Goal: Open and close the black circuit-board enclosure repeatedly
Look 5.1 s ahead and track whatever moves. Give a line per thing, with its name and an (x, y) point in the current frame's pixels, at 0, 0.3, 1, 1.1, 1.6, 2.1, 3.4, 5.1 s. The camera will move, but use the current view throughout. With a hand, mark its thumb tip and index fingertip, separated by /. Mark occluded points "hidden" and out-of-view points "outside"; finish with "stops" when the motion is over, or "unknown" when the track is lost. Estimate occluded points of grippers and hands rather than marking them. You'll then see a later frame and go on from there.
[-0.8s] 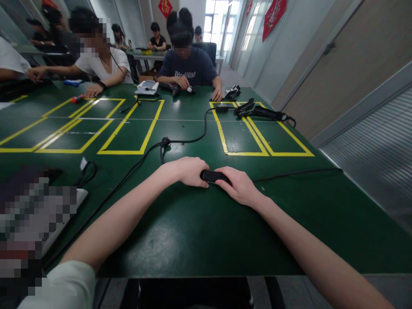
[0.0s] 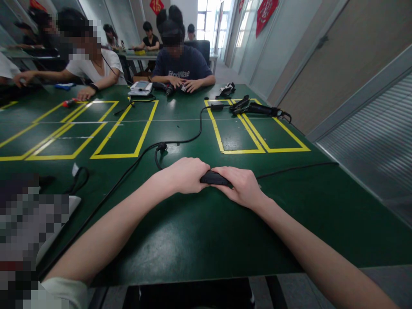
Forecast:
left hand: (207, 184)/(201, 182) (208, 186)/(201, 184) (219, 190)/(198, 191) (216, 189)/(201, 185) (199, 183)/(199, 174) (204, 183)/(199, 176) (216, 182)/(210, 185) (216, 181)/(211, 184)
right hand: (212, 183)/(209, 174) (213, 184)/(208, 175) (220, 179)/(211, 170) (220, 178)/(211, 170) (210, 183)/(215, 176) (211, 182)/(210, 176) unknown

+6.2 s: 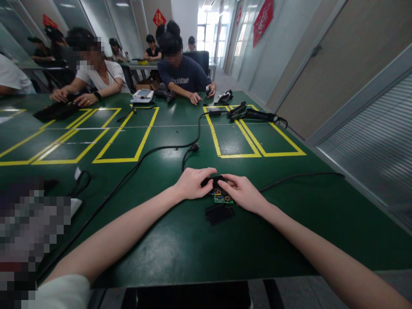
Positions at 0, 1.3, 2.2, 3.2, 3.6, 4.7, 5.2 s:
black enclosure lid: (215, 179) (205, 185) (196, 181) stops
green circuit board with power cord: (222, 196) (213, 198) (199, 193) (196, 191) (195, 190) (194, 203) (195, 204)
left hand: (210, 181)/(216, 176) (211, 201)/(205, 192) (188, 194)/(191, 192) (189, 195)/(193, 187) (180, 189)/(183, 190) (178, 203)/(177, 207) (178, 201)/(185, 196)
right hand: (217, 182)/(215, 182) (209, 208)/(205, 192) (208, 202)/(200, 186) (208, 194)/(207, 194) (209, 190)/(209, 193) (208, 198)/(216, 207) (209, 200)/(208, 191)

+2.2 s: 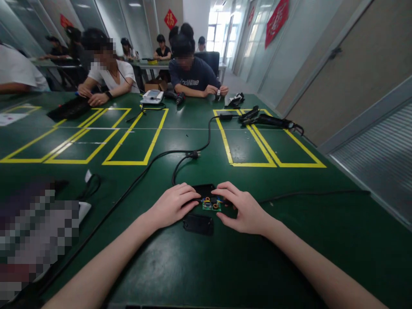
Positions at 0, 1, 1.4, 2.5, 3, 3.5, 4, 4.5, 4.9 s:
black enclosure lid: (203, 190) (203, 190) (203, 190) (203, 190) (203, 190) (206, 198) (206, 210) (208, 219) (208, 215)
black enclosure base: (199, 224) (199, 224) (199, 224) (199, 224) (199, 224) (199, 224) (199, 224) (208, 226) (208, 222)
green circuit board with power cord: (211, 204) (208, 201) (207, 200) (206, 214) (207, 215) (207, 217) (207, 217) hidden hidden
left hand: (198, 202)/(201, 200) (200, 204)/(203, 195) (190, 197)/(193, 198) (187, 211)/(186, 216) (188, 209)/(195, 204) (189, 206)/(197, 204) (190, 214)/(194, 212) (198, 228)/(197, 220) (199, 225)/(204, 214)
right hand: (219, 213)/(211, 195) (219, 203)/(217, 203) (220, 200)/(219, 201) (219, 208)/(227, 218) (220, 210)/(219, 201) (218, 209)/(209, 205) (219, 215)/(213, 213) (219, 231)/(220, 227) (214, 227)/(206, 212)

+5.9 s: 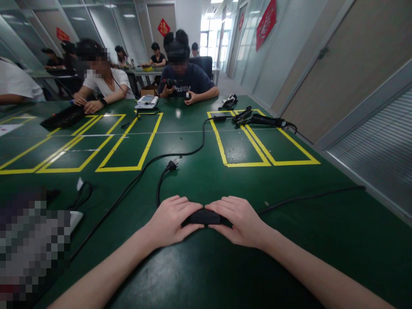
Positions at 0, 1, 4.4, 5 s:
black enclosure base: (205, 222) (204, 217) (296, 168) (277, 170)
green circuit board with power cord: hidden hidden (298, 164) (279, 165)
left hand: (204, 225)/(201, 212) (204, 220)/(200, 206) (197, 213)/(201, 216) (197, 214)/(201, 217)
right hand: (209, 225)/(204, 212) (210, 223)/(204, 206) (300, 162)/(313, 161) unknown

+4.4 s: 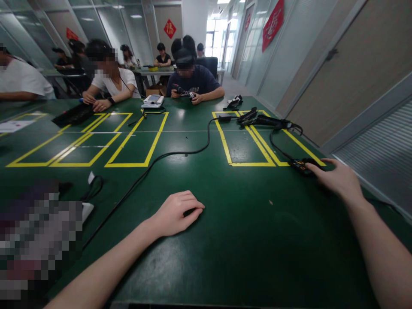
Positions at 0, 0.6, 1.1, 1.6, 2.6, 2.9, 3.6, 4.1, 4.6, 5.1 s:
black enclosure lid: hidden hidden hidden (215, 208) (208, 193) (209, 190) (208, 195) (208, 186) stops
black enclosure base: (301, 169) (282, 171) (265, 172) (224, 234) (218, 224) (218, 224) (218, 224) (218, 224) (214, 212) (210, 212)
green circuit board with power cord: (303, 165) (283, 166) (267, 166) (219, 226) (217, 211) (216, 209) (215, 208) (212, 200) (210, 197) (209, 196)
left hand: (202, 209)/(206, 212) (202, 210)/(206, 213) (202, 211)/(206, 214) (214, 236)/(210, 221) (207, 228)/(208, 197) (206, 226)/(209, 191) (205, 223)/(205, 206) (197, 205)/(202, 196) (193, 198)/(196, 197) (192, 197)/(195, 197)

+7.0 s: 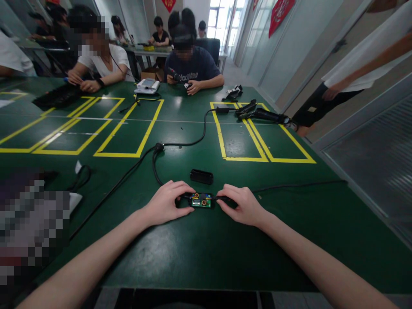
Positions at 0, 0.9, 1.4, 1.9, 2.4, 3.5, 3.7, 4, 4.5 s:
black enclosure lid: (202, 176) (202, 176) (202, 176) (202, 176) (200, 182) (201, 187) stops
left hand: (191, 208)/(195, 194) (188, 195)/(188, 198) (190, 196)/(186, 201) (194, 198)/(193, 176) (194, 205)/(194, 181) (192, 201)/(191, 182) (192, 200)/(193, 181) (192, 200)/(196, 180) (192, 200)/(195, 185)
right hand: (219, 200)/(217, 200) (216, 198)/(212, 198) (214, 204)/(213, 202) (214, 194)/(207, 178) (216, 194)/(205, 182) (217, 199)/(207, 179) (219, 196)/(206, 181) (217, 190)/(204, 183) (214, 191)/(202, 186)

